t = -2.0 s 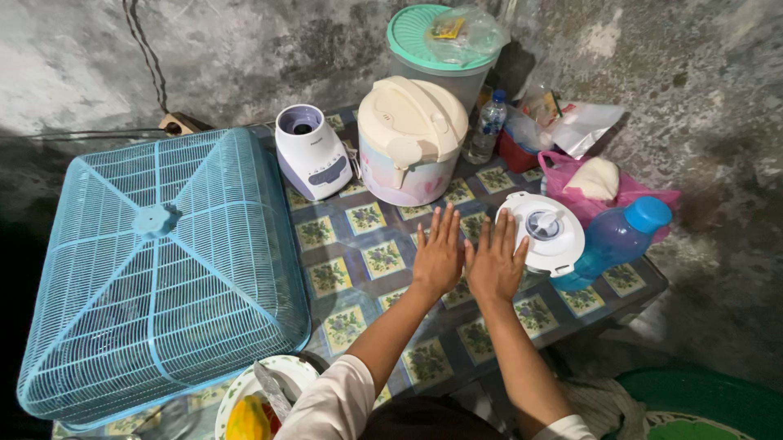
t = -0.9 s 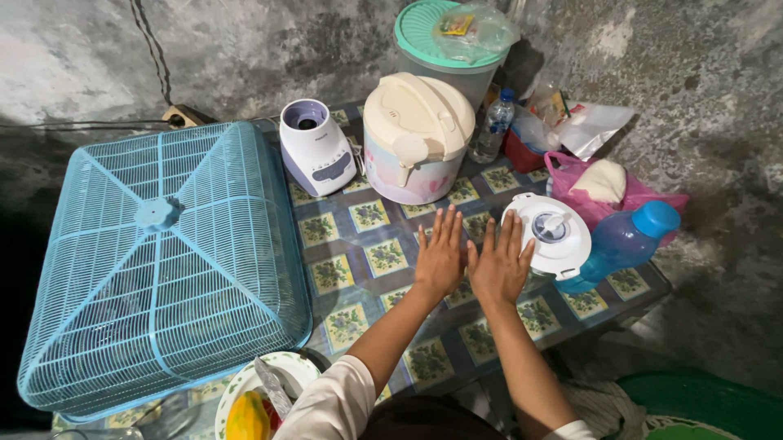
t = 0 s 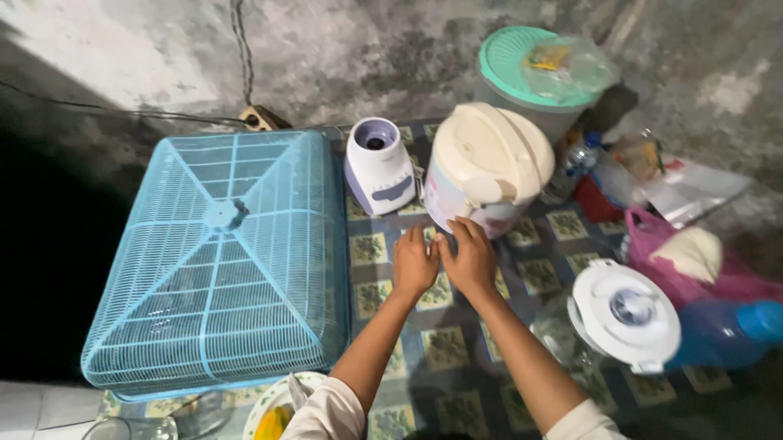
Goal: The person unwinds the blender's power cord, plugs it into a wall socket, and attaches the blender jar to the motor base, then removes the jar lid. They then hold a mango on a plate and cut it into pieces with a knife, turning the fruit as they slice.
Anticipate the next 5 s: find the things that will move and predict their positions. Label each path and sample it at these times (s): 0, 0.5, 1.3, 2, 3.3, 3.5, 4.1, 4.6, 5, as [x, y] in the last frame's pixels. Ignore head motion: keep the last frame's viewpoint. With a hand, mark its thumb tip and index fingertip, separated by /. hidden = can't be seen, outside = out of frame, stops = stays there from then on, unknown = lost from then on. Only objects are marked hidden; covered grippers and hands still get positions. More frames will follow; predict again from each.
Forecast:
white and purple blender motor base: [379, 166] [379, 163] [380, 171] [386, 213] [441, 343] [436, 344] stops
white blender power cord: [420, 183] [420, 183] [420, 183] [420, 183] [420, 183] [420, 183] [420, 183] [481, 343] [462, 268]
left hand: [437, 241]/[425, 223] [379, 183]/[356, 184] [349, 176]/[363, 178] [347, 217]/[349, 228] [394, 320]/[422, 318] [391, 320]/[422, 320] [383, 307]/[399, 314] [399, 271]/[416, 280] [394, 269]/[407, 274]
right hand: [441, 236]/[449, 222] [394, 157]/[411, 155] [390, 152]/[388, 143] [406, 199]/[403, 182] [466, 344]/[469, 319] [459, 347]/[463, 320] [484, 313]/[479, 321] [476, 330]/[480, 313] [478, 271]/[479, 263]

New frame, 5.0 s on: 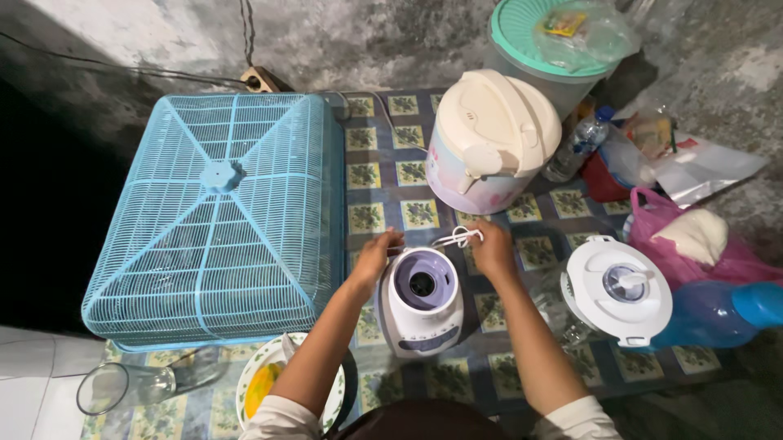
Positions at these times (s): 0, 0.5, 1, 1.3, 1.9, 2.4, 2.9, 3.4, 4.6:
white blender power cord: [456, 237] [446, 224] [454, 218] [448, 218] [392, 205] [368, 210] [373, 199] [387, 205] [397, 213]
left hand: [388, 234]/[400, 240] [427, 242]/[424, 231] [449, 227]/[449, 221] [445, 227]/[443, 216] [397, 213]/[394, 209] [377, 205]/[378, 206] [386, 194]/[380, 199] [399, 198]/[405, 208] [378, 204]/[391, 204]
right hand: [470, 238]/[471, 230] [458, 219]/[457, 213] [442, 242]/[452, 229] [438, 267]/[445, 270] [450, 287]/[451, 279] [449, 286]/[449, 276] [442, 285]/[441, 275] [444, 280]/[444, 275] [440, 211]/[442, 212]

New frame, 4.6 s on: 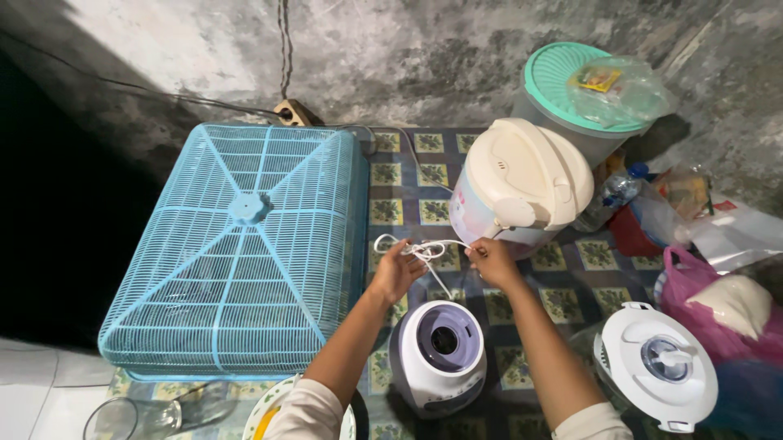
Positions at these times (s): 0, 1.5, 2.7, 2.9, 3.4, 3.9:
left hand: [403, 241]/[416, 241] [418, 262]/[418, 247] [419, 253]/[418, 251] [420, 254]/[420, 250] [415, 250]/[420, 248] [405, 245]/[412, 246]
right hand: [465, 251]/[467, 252] [430, 261]/[427, 257] [433, 233]/[437, 250] [431, 244]/[431, 259] [425, 247]/[425, 253] [428, 262]/[423, 256]

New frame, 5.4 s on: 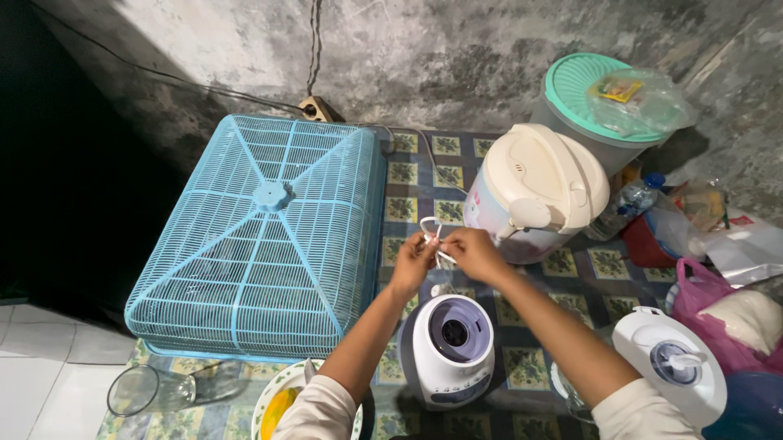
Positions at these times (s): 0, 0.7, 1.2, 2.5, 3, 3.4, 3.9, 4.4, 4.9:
right hand: [447, 247]/[447, 247] [446, 252]/[446, 258] [452, 243]/[440, 247] [451, 249]/[453, 245] [450, 236]/[450, 246] [448, 243]/[447, 243] [469, 244]/[461, 242] [451, 259]/[452, 261] [445, 246]/[442, 241]

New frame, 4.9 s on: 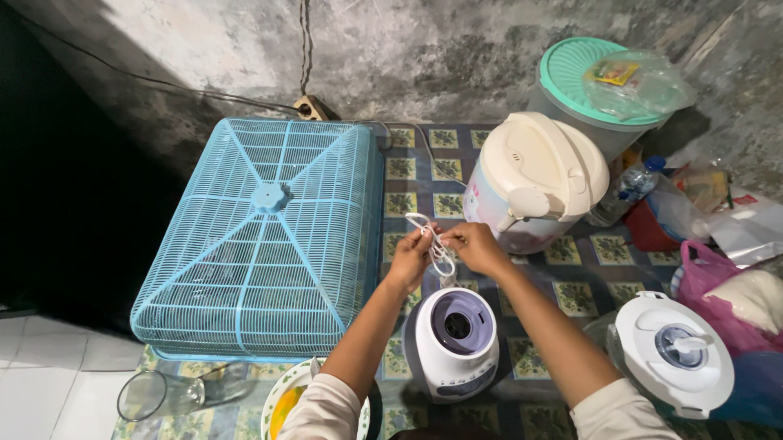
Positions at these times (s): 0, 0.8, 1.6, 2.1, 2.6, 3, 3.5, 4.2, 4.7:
white and purple blender motor base: [454, 342] [454, 342] [454, 342] [454, 342] [461, 346] [477, 359] [479, 362] [485, 359] [485, 359]
white blender power cord: [434, 242] [435, 252] [431, 248] [425, 240] [419, 242] [413, 222] [416, 203] [450, 168] [455, 213]
left hand: [428, 233]/[437, 226] [428, 236]/[437, 236] [432, 225]/[437, 228] [424, 197]/[430, 200] [417, 191]/[421, 195] [388, 154]/[393, 148] [390, 127]/[391, 125] [428, 114]/[422, 126] [416, 166]/[419, 178]
right hand: [445, 240]/[442, 236] [495, 216]/[498, 217] [473, 275]/[474, 263] [452, 299]/[456, 266] [477, 308]/[470, 292] [501, 326]/[491, 304] [504, 328]/[496, 307] [469, 251]/[469, 244] [522, 228]/[517, 227]

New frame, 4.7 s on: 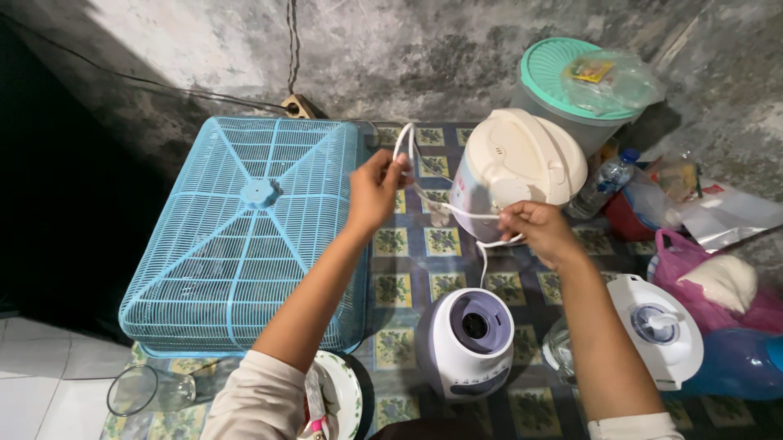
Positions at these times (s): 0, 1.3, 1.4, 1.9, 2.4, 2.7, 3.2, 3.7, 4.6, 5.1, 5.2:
white and purple blender motor base: [469, 341] [469, 341] [469, 341] [469, 341] [454, 346] [445, 357] [458, 345] [464, 341] [459, 336] stops
white blender power cord: [440, 203] [471, 129] [470, 140] [444, 218] [432, 213] [417, 199] [438, 190] [442, 193] [437, 186] [414, 217] [412, 221]
left hand: [402, 157]/[405, 169] [440, 183]/[444, 187] [452, 197]/[453, 203] [471, 233]/[470, 227] [451, 212]/[451, 219] [425, 186]/[426, 196] [458, 192]/[460, 189] [464, 202]/[469, 191] [442, 204]/[442, 206] [383, 171]/[401, 155] [386, 184]/[399, 161]
right hand: [504, 218]/[499, 217] [496, 222]/[503, 166] [495, 216]/[505, 163] [485, 243]/[497, 218] [481, 335]/[482, 326] [456, 375]/[459, 342] [483, 328]/[485, 318] [495, 322]/[496, 319] [446, 202]/[439, 202] [425, 216]/[424, 219] [418, 176]/[414, 189]

